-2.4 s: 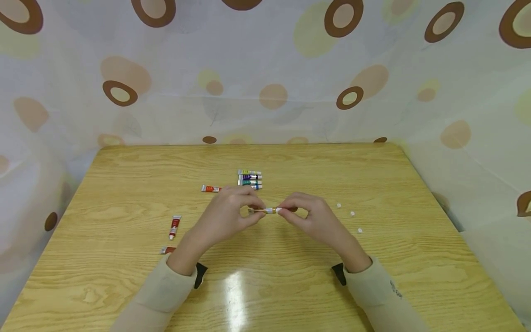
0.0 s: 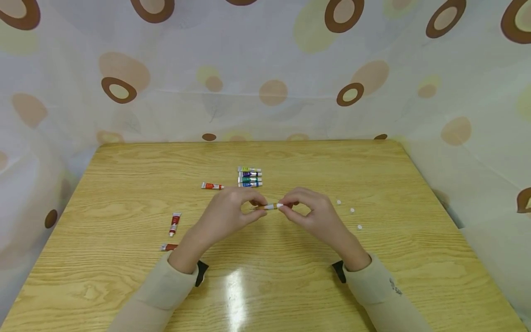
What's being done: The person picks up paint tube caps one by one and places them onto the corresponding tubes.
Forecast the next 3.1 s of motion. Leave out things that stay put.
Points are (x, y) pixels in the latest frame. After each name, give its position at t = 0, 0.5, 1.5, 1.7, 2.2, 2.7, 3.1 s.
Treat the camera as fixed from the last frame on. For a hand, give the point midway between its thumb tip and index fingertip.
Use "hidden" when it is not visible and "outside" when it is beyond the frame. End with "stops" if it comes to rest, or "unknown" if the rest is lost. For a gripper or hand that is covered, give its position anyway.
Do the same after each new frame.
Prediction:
ochre paint tube: (265, 207) (266, 209) (261, 208) (261, 208) (261, 208) (267, 206) (261, 192)
white tube cap: (280, 206) (279, 207) (278, 208) (278, 208) (278, 207) (278, 205) (276, 192)
left hand: (273, 208) (276, 209) (275, 209) (274, 209) (275, 209) (274, 203) (272, 193)
right hand: (285, 207) (284, 208) (284, 209) (284, 209) (284, 210) (284, 207) (301, 199)

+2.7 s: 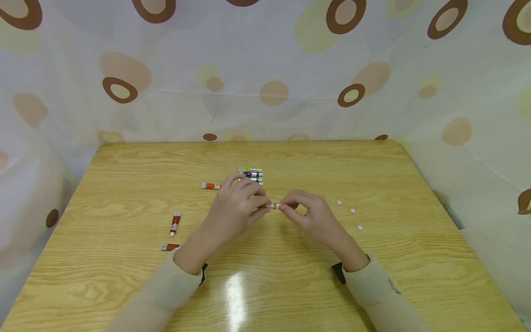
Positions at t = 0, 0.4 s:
ochre paint tube: (267, 207) (262, 192)
white tube cap: (279, 206) (277, 192)
right hand: (285, 207) (302, 199)

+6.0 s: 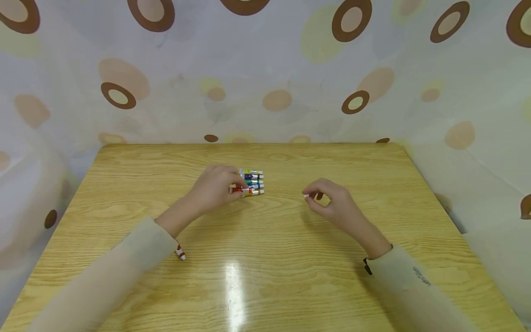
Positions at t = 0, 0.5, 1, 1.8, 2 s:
orange-red paint tube: (242, 190) (255, 196) (266, 201) stops
white tube cap: (306, 196) (288, 199) (282, 202) stops
left hand: (252, 192) (265, 198) (274, 203) stops
right hand: (308, 197) (293, 200) (286, 202) stops

